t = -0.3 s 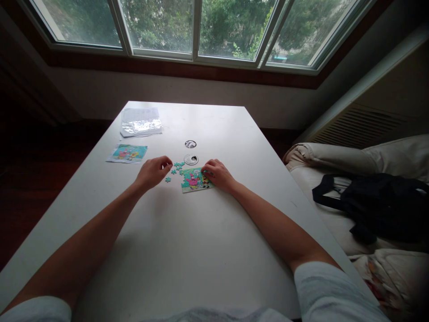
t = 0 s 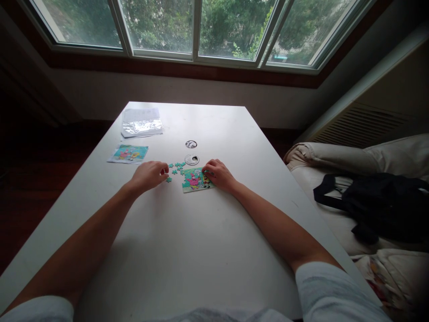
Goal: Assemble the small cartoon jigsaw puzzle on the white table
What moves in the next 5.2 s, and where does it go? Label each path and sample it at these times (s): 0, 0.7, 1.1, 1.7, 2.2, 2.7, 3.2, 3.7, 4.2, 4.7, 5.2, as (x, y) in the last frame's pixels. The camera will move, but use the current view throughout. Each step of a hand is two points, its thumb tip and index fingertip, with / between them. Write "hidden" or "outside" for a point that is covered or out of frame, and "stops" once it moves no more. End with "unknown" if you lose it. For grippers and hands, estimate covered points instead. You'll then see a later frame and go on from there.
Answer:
left hand: (167, 175)/(167, 175) (173, 179)/(171, 178) (173, 179)/(174, 178) (175, 184)/(177, 181) (173, 182)/(171, 180) (171, 181)/(169, 181) (172, 183)/(174, 180) (174, 184)/(175, 182) (175, 185)/(175, 182) (176, 184)/(178, 180) (180, 173)/(182, 173)

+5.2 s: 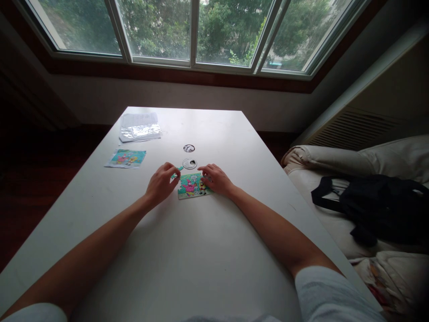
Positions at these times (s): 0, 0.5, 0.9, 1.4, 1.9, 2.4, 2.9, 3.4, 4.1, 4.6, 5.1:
small teal jigsaw piece: (180, 174) (185, 178) (191, 181) (192, 180) (199, 174) (202, 172) (201, 177) stops
left hand: (177, 177)/(180, 177) (185, 180)/(185, 180) (189, 183)/(188, 183) (190, 185)/(190, 185) (192, 189)/(193, 190) (194, 195)/(198, 189) stops
right hand: (203, 178)/(198, 171) (200, 179)/(197, 178) (195, 184)/(195, 182) (195, 183)/(195, 183) (200, 176)/(200, 176) (205, 171)/(204, 173) (202, 175)/(202, 177) stops

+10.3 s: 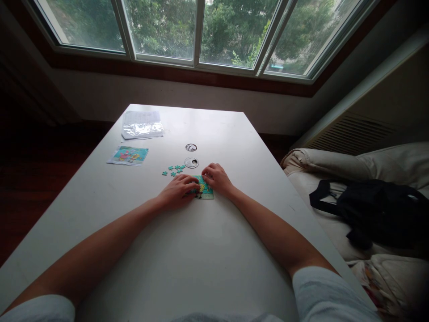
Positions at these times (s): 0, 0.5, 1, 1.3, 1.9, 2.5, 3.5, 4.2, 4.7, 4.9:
left hand: (194, 194)/(201, 190) (194, 194)/(201, 190) (194, 194)/(201, 190) (194, 194)/(201, 190) (195, 194)/(201, 190) (174, 171)/(176, 164) (171, 171)/(174, 170) (171, 171)/(174, 169) (171, 174)/(173, 173) (172, 175)/(172, 175)

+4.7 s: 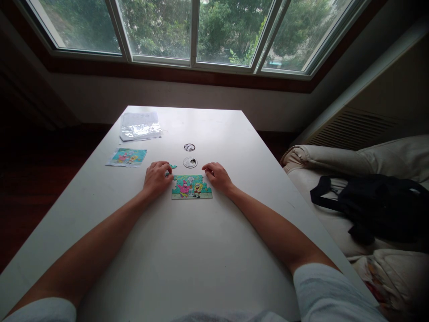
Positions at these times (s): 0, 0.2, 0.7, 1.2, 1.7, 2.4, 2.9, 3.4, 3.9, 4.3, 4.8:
left hand: (170, 175)/(171, 174) (171, 176)/(171, 176) (169, 172)/(171, 170) (158, 166)/(165, 162) (165, 168)/(172, 164) (169, 170)/(173, 169) (160, 167)/(168, 165) (172, 172)/(173, 170) stops

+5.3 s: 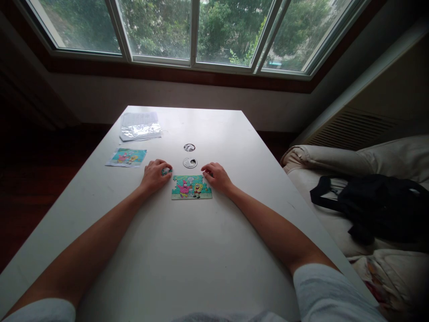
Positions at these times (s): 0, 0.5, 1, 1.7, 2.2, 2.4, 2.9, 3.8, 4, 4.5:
small teal jigsaw piece: hidden (165, 171) (165, 170) (175, 176) stops
left hand: (170, 173)/(172, 170) (170, 172)/(171, 169) (168, 170)/(171, 169) (176, 177)/(177, 177) (177, 179)/(177, 179) stops

